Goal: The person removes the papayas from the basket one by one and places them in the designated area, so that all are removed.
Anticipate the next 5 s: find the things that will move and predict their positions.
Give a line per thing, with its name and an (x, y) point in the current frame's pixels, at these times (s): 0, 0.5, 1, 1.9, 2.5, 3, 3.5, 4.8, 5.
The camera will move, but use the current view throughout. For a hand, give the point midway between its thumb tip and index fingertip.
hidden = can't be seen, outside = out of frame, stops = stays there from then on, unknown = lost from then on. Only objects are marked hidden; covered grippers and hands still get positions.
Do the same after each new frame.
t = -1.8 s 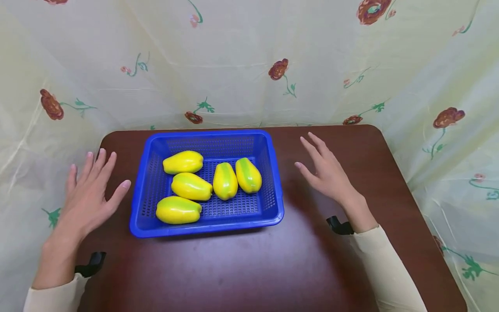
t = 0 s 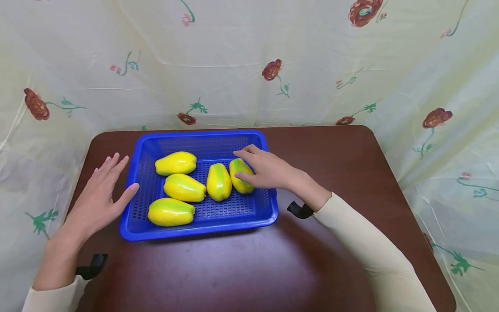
yellow-green papaya: (242, 176) (242, 176) (241, 175) (237, 172) (234, 169) (230, 168) (235, 164) (278, 152) (283, 152)
right hand: (233, 165) (226, 169) (228, 172) (226, 171) (227, 168) (223, 168) (228, 162) (279, 148) (285, 148)

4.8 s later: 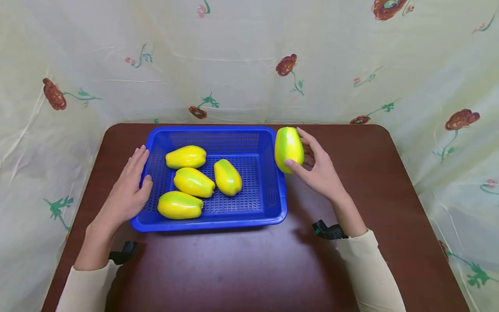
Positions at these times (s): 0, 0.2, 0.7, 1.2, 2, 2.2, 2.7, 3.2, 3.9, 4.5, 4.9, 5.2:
yellow-green papaya: (289, 150) (295, 150) (302, 153) (303, 157) (303, 162) stops
right hand: (290, 146) (296, 146) (303, 149) (303, 153) (305, 154) (304, 154) (301, 155) (299, 158) (300, 158) (303, 153) (301, 150) (298, 146)

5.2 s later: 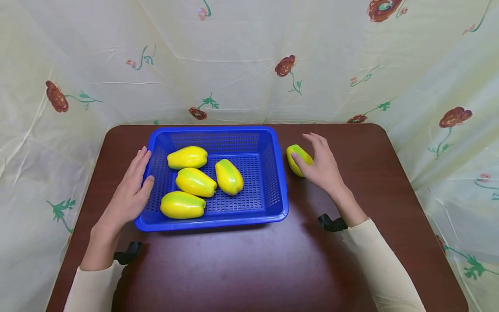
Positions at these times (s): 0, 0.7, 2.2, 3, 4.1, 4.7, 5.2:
right hand: (298, 145) (280, 144) (243, 156) (226, 153) (216, 161) (215, 166) (213, 173)

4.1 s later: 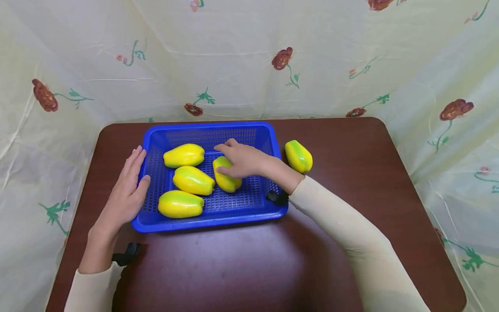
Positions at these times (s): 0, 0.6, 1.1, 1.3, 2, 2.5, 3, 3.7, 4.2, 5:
yellow-green papaya: (227, 174) (227, 174) (224, 173) (223, 173) (225, 174) (224, 170) (226, 167) (240, 164) (247, 161) (266, 152)
right hand: (213, 159) (212, 165) (210, 171) (212, 170) (214, 170) (215, 167) (218, 165) (231, 162) (239, 157) (262, 146)

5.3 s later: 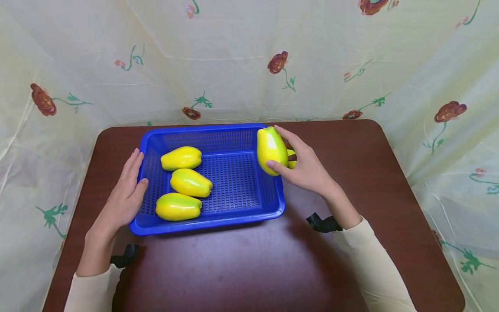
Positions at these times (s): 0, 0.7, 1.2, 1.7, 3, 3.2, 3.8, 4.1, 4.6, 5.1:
yellow-green papaya: (272, 151) (296, 146) (308, 145) (322, 146) (318, 155) stops
right hand: (269, 146) (295, 139) (307, 139) (319, 140) (320, 151) (319, 153) (320, 154) (321, 154) (323, 152) (316, 149)

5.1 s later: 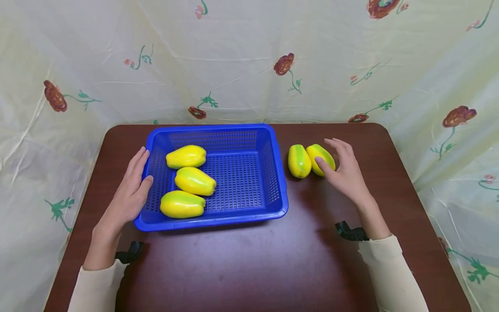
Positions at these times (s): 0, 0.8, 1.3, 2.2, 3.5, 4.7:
right hand: (320, 151) (291, 151) (274, 150) (243, 161) (206, 167) (186, 179)

